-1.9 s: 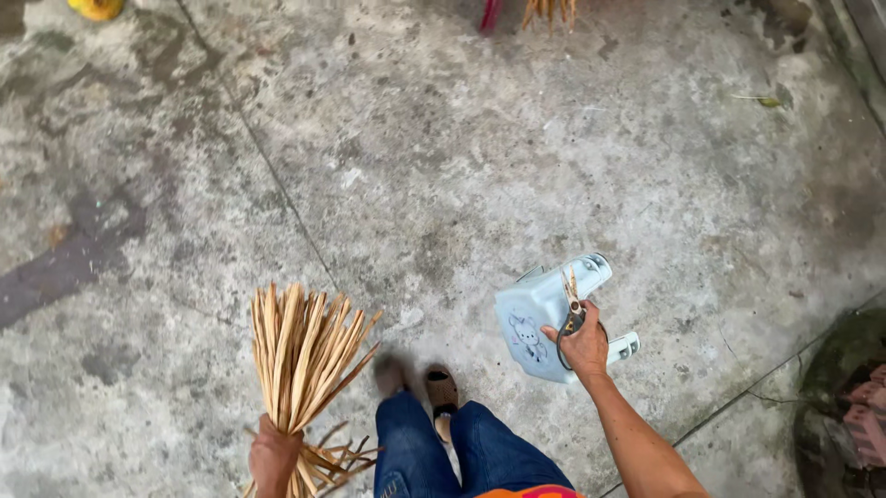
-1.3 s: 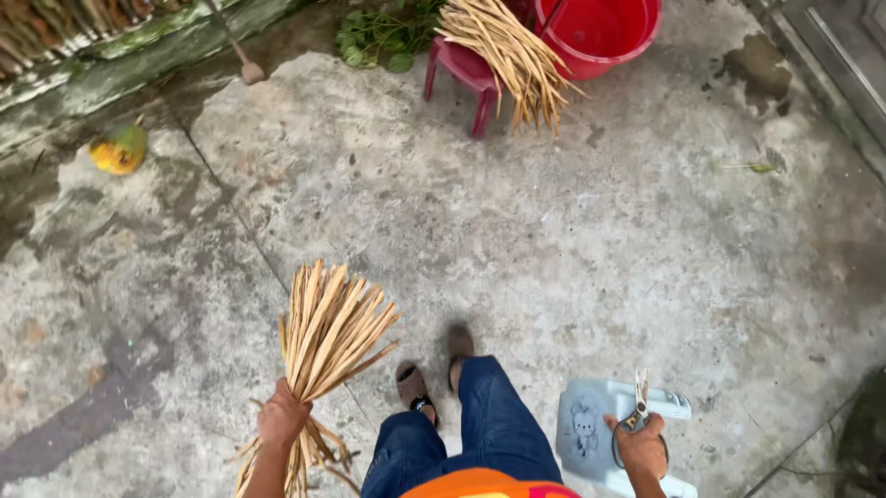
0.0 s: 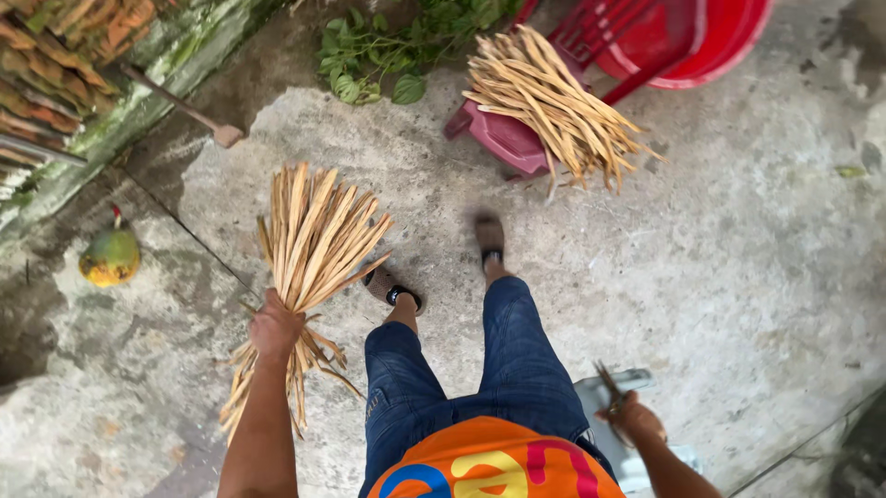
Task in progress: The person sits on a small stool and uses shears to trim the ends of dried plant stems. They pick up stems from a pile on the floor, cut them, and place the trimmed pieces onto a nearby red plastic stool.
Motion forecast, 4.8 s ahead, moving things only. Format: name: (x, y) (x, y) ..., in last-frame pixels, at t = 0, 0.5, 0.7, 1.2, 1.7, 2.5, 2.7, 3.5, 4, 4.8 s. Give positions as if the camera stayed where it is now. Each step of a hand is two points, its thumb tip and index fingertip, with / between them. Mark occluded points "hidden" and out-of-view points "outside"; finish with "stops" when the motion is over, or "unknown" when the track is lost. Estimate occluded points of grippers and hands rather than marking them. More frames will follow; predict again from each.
metal shears: (616, 401) (543, 343) (519, 325) (469, 286) (505, 258) (591, 194) (542, 202) (381, 146) (366, 151) (350, 186)
small light blue plastic stool: (626, 432) (521, 358) (486, 333) (446, 292) (433, 278) stops
bundle of dried stems: (293, 290) (312, 238) (306, 229) (305, 228) (292, 233) stops
slender dried stem: hidden hidden hidden hidden hidden hidden hidden hidden (319, 193) (353, 203)
left hand: (306, 308)/(278, 293) (315, 246)/(296, 229) (307, 230)/(294, 223) (300, 227)/(298, 221) (290, 228)/(286, 219) (291, 222)/(263, 211) (303, 221)/(281, 213) (312, 191)/(305, 188) (321, 167)/(318, 169) (348, 196)/(352, 195)
right hand: (587, 405)/(629, 393) (551, 333)/(562, 325) (520, 318)/(531, 312) (488, 294)/(495, 292) (498, 264)/(503, 261) (574, 196)/(575, 178) (522, 173)/(516, 157) (375, 165)/(371, 149) (361, 170)/(359, 152) (351, 212)/(349, 176)

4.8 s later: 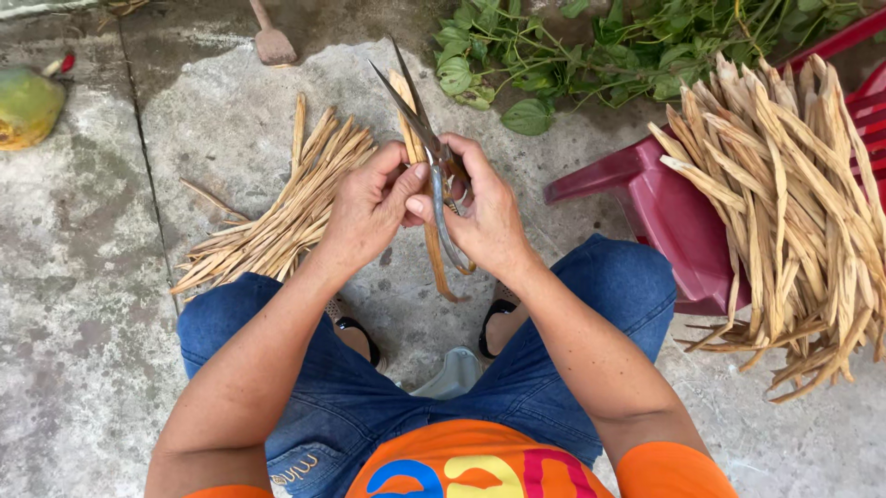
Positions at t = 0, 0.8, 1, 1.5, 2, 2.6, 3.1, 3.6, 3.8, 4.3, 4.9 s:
metal shears: (435, 155) (452, 155) (454, 152) (463, 154) (458, 158) (458, 154) (503, 152) (495, 151) (489, 155) (465, 175) (551, 87)
slender dried stem: (422, 187) (431, 186) (432, 186) (434, 185) (432, 181) (429, 184) (347, 170) (183, 230) (247, 218) (271, 229) (377, 138)
left hand: (423, 167)/(427, 172) (435, 167)/(440, 169) (437, 169)/(441, 171) (436, 165)/(444, 170) (441, 172)/(440, 169) (437, 177)/(430, 173) (305, 91)/(324, 99) (267, 107)/(248, 112) (293, 159)/(274, 164) (324, 173)/(307, 170) (415, 119)/(427, 120)
right hand: (409, 200)/(443, 139) (434, 202)/(463, 146) (437, 196)/(462, 145) (431, 211)/(472, 138) (431, 212)/(471, 143) (429, 207)/(470, 142) (466, 177)/(489, 139) (466, 186)/(485, 152) (461, 199)/(479, 161) (440, 210)/(457, 172) (504, 116)/(532, 76)

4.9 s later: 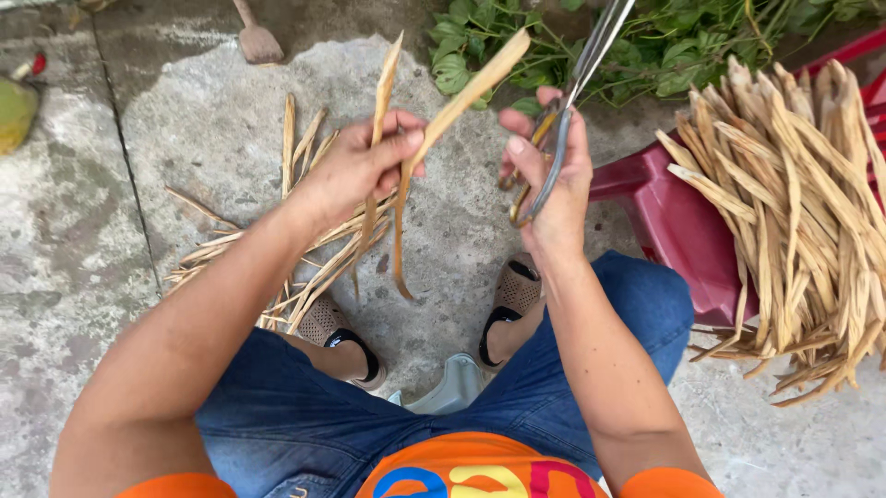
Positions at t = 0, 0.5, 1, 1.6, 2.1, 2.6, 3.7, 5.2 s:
metal shears: (562, 108) (531, 134) (467, 171) (461, 173) (461, 176) (470, 173) (488, 163) hidden
slender dried stem: (374, 159) (407, 204) (369, 182) (388, 189) (386, 191) (393, 197) (388, 200) hidden
long dried stem with curved tail: (413, 159) (431, 269) (415, 231) (431, 236) (433, 234) (437, 237) (431, 234) hidden
left hand: (414, 139)/(427, 137) (457, 203)/(457, 188) (411, 155)/(409, 146) (427, 165)/(424, 161) (424, 168)/(423, 166) (432, 178)/(432, 178) (426, 178)/(430, 175) (362, 127)/(361, 117)
right hand: (510, 139)/(541, 94) (475, 172)/(506, 116) (430, 220)/(472, 149) (426, 223)/(467, 155) (427, 224)/(466, 163) (438, 213)/(463, 164) (443, 202)/(469, 151) unknown

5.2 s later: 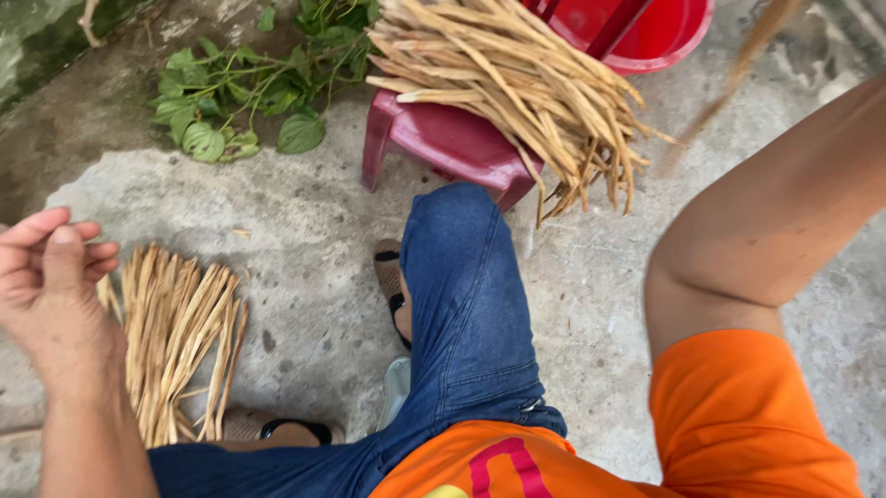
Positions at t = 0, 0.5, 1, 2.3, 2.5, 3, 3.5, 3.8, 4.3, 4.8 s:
metal shears: hidden hidden (356, 151) (166, 240) (175, 230) (154, 111) (173, 45) (164, 84) (162, 95) (171, 117)
tapered dried stem: hidden hidden hidden (221, 252) (225, 222) (216, 216) (195, 203) (211, 215) (202, 211) (173, 218)
left hand: (66, 233)/(59, 225) (69, 245)/(66, 238) (117, 276)/(117, 276) (222, 254)/(220, 255) (226, 223)/(223, 220) (178, 176)/(181, 167) (180, 158)/(178, 144) (201, 180)/(185, 173) (171, 176)/(164, 160) (112, 169)/(110, 156)

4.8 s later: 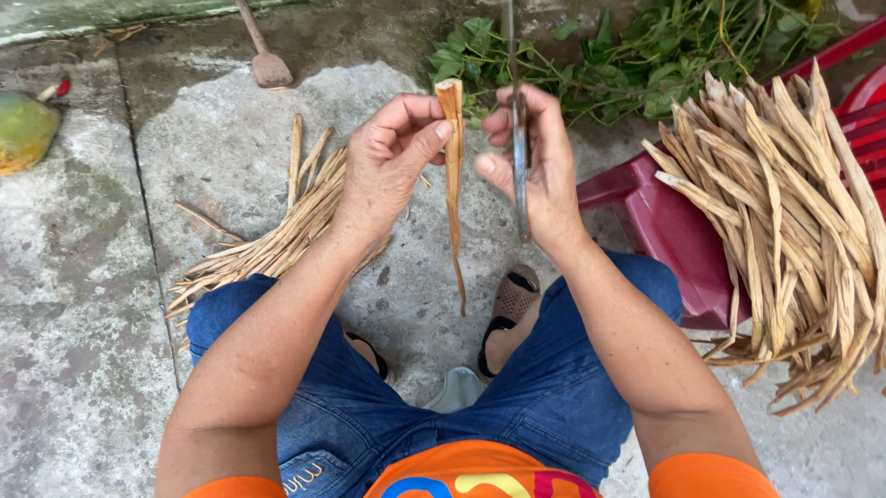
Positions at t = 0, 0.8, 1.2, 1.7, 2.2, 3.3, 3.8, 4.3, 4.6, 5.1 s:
metal shears: (516, 118) (475, 156) (477, 162) (498, 146) (486, 164) (479, 164) (506, 157) (525, 163) (509, 144) (508, 152)
tapered dried stem: (453, 187) (460, 205) (456, 205) (455, 203) (453, 198) (456, 196) (421, 178) (331, 247) (305, 267) (315, 253)
left hand: (447, 129)/(451, 117) (437, 134)/(436, 133) (436, 137)/(433, 133) (441, 139)/(441, 137) (446, 146)/(438, 134) (446, 145)/(435, 142) (410, 123)/(410, 123) unknown
right hand: (471, 166)/(505, 100) (442, 214)/(478, 138) (448, 215)/(478, 148) (461, 203)/(487, 143) (448, 218)/(487, 142) (446, 213)/(483, 150) (466, 181)/(488, 145) (492, 161)/(501, 150) (489, 164)/(492, 150) (488, 170)/(492, 154)

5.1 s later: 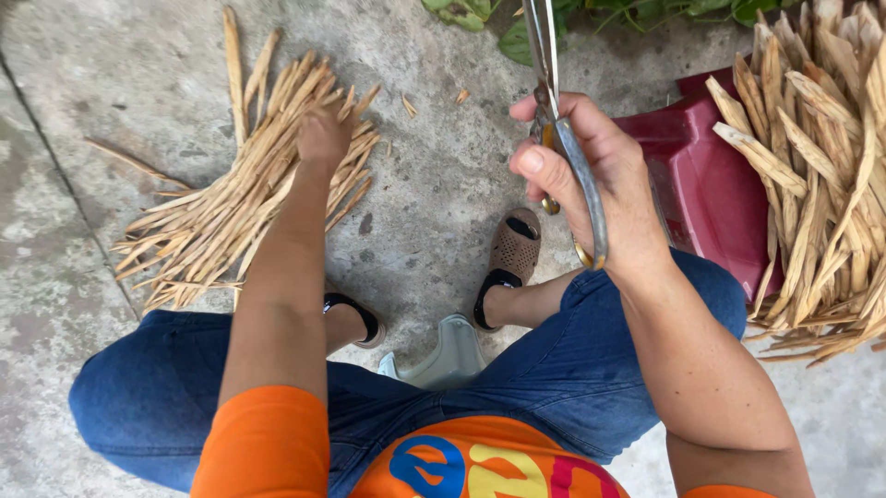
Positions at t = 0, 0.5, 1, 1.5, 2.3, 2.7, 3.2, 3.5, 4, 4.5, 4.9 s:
metal shears: (550, 118) (590, 103) (516, 178) (499, 194) (496, 194) (519, 190) (507, 188) (512, 190) (491, 200) stops
tapered dried stem: (277, 201) (357, 150) (409, 223) (383, 226) (386, 230) (383, 237) (402, 239) (393, 238) (389, 248) (402, 251) (401, 246)
brownish dried stem with split end: hidden (401, 141) (457, 220) (443, 221) (467, 237) (456, 230) (461, 253) (461, 245) (459, 245) (472, 251) (470, 249)
left hand: (358, 115)/(343, 109) (406, 78)/(418, 55) (458, 181)/(469, 127) (442, 187)/(429, 148) (435, 180)/(427, 162) (434, 193)/(430, 165) (465, 213)/(447, 179) (444, 194)/(441, 179) (412, 183)/(413, 161) (423, 176)/(423, 167) (440, 182)/(436, 163)
right hand: (520, 151)/(522, 113) (530, 154)/(560, 82) (464, 239)/(521, 148) (445, 264)/(499, 159) (448, 252)/(494, 161) (464, 246)/(491, 162) (455, 244)/(477, 181) (457, 240)/(481, 175) (439, 257)/(494, 177) (442, 257)/(490, 179) (447, 253)/(481, 178)

